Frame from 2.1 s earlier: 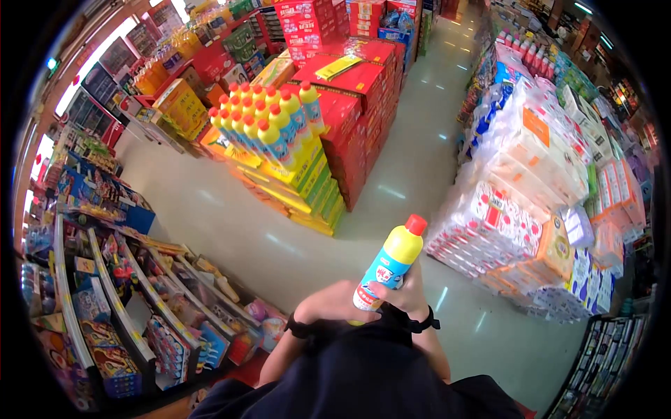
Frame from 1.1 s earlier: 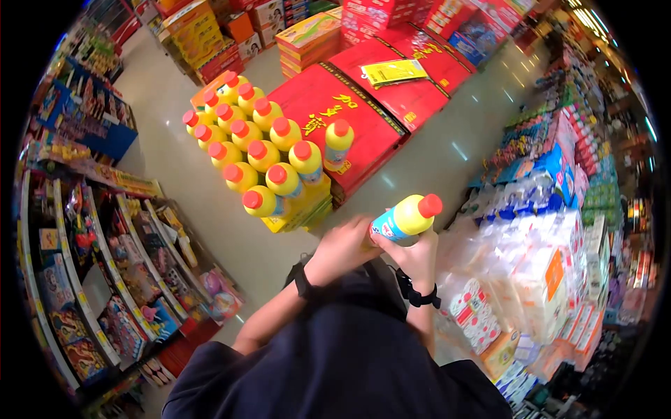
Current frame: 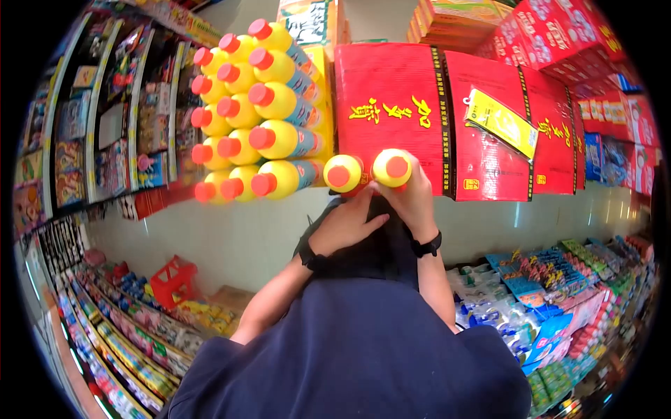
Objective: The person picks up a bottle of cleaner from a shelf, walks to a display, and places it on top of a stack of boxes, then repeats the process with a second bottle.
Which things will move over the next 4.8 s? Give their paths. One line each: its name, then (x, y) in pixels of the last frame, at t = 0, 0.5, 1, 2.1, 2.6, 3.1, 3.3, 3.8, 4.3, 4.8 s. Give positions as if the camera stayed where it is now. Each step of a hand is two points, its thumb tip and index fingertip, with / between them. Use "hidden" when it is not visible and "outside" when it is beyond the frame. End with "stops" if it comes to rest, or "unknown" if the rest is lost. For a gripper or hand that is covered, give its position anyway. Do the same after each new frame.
yellow cleaner bottle with blue label: (392, 169) (381, 169) (378, 169) (387, 159) hidden hidden hidden hidden hidden hidden
left hand: (386, 218)/(373, 192) (385, 212)/(367, 198) (376, 230)/(364, 211) (253, 305)/(247, 293) (238, 325)/(241, 323) (187, 320)/(193, 319) (195, 324)/(201, 325) (224, 310)/(233, 310) (176, 297)/(181, 297) (165, 293)/(171, 294)
right hand: (375, 183)/(397, 153) (366, 184)/(382, 152) (376, 184)/(390, 149) (299, 245)/(306, 234) (309, 232)/(313, 225) (241, 230)/(245, 230) (195, 248)/(198, 246) (197, 224)/(202, 224) (172, 233)/(175, 231) (157, 229)/(161, 229)

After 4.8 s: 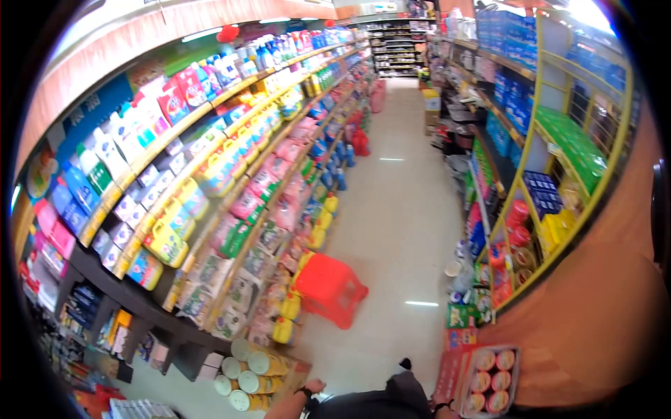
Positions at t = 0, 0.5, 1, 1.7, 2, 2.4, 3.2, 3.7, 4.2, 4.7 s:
left hand: (327, 384)/(324, 389) (330, 365)/(330, 370) (360, 273)/(360, 279) (351, 256)/(349, 264) (360, 227)/(359, 236) (366, 205)/(366, 211) (356, 170)/(357, 175) (357, 156)/(358, 162) (337, 132)/(336, 135) (308, 93)/(303, 94)
right hand: (429, 391)/(426, 394) (435, 314)/(434, 315) (450, 305)/(448, 308) (432, 238)/(432, 241) (421, 198)/(421, 201) (427, 195)/(427, 199) (423, 175)/(423, 178) (403, 146)/(404, 149) (365, 125)/(365, 127) (322, 92)/(321, 93)

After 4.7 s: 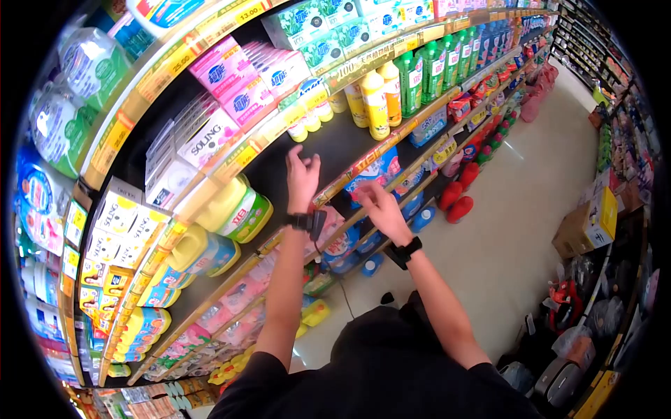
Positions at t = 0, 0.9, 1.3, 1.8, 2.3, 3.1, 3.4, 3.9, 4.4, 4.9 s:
yellow cleaner bottle with blue label: (296, 127) (300, 145) (302, 154) (306, 164) (284, 202) outside outside outside outside outside
red bottle cap: hidden hidden (264, 171) (265, 184) (234, 256) outside outside outside outside outside
left hand: (317, 156)/(300, 147) (295, 139)/(283, 137) (312, 147)/(303, 149) (288, 168)/(275, 164) (249, 248)/(240, 224) outside/(269, 417) outside outside outside outside
right hand: (361, 195)/(361, 187) (337, 140)/(337, 130) (328, 159)/(317, 142) (335, 164)/(322, 150) (317, 196)/(294, 176) (343, 409)/(297, 398) outside outside/(298, 415) (270, 412)/(260, 411) outside/(243, 418)

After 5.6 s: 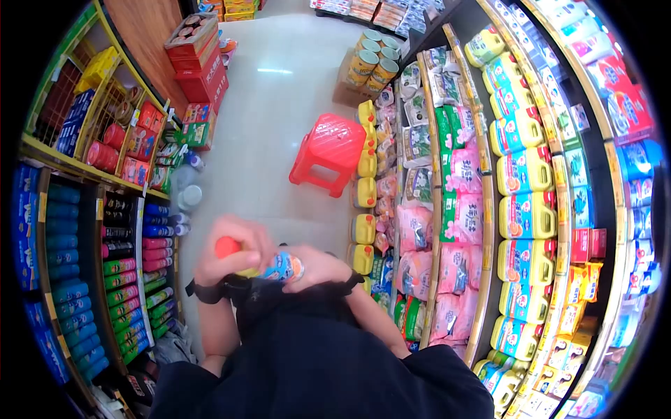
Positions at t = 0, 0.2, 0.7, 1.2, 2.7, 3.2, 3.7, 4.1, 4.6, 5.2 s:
yellow cleaner bottle with blue label: (268, 264) (254, 235) (250, 83) (288, 23) outside outside outside outside outside outside
red bottle cap: (228, 249) (196, 212) (226, 47) outside outside outside outside outside outside outside
left hand: (257, 260)/(252, 268) (219, 229)/(213, 235) (248, 39)/(238, 59) outside outside outside outside outside outside outside
right hand: (287, 293)/(277, 267) (275, 273)/(260, 251) (267, 121)/(262, 109) (287, 56)/(289, 47) outside outside outside outside outside outside

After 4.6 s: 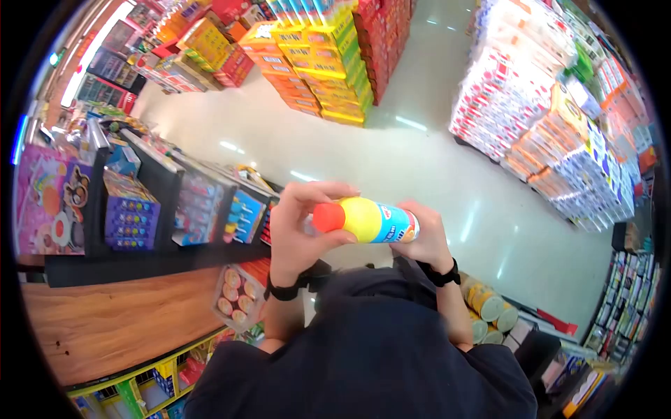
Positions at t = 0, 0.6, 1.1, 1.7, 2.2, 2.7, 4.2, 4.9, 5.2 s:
yellow cleaner bottle with blue label: (372, 221) (466, 101) (487, 42) outside outside outside outside outside outside
red bottle cap: (328, 217) (455, 49) outside outside outside outside outside outside outside
left hand: (357, 239)/(328, 199) (470, 55)/(443, 45) outside outside outside outside outside outside outside
right hand: (390, 236)/(395, 213) (455, 142)/(459, 119) (459, 72)/(461, 63) (447, 18)/(446, 15) (469, 16)/(468, 8) (460, 7)/(459, 0) outside outside outside

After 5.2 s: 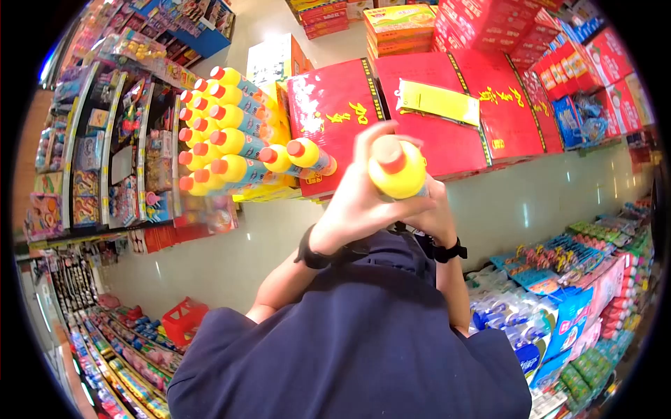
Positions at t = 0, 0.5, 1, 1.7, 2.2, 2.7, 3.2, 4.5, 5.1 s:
yellow cleaner bottle with blue label: (398, 172) (358, 154) (348, 159) (355, 164) (346, 160) (344, 149) (323, 153) hidden hidden
red bottle cap: (391, 157) (359, 148) (343, 155) (351, 153) (340, 148) (336, 138) (322, 141) hidden hidden
left hand: (429, 203)/(412, 137) (377, 168)/(365, 142) (363, 176)/(342, 148) (365, 181)/(348, 168) (361, 171)/(352, 163) (356, 160)/(348, 154) (357, 178)/(353, 190) (200, 335)/(206, 335) (213, 348)/(219, 348)
right hand: (392, 207)/(402, 177) (362, 158)/(351, 128) (333, 168)/(334, 146) (344, 173)/(336, 149) (339, 163)/(331, 145) (332, 153)/(329, 133) (315, 158)/(315, 138) (275, 241)/(273, 237) (203, 279)/(206, 277)

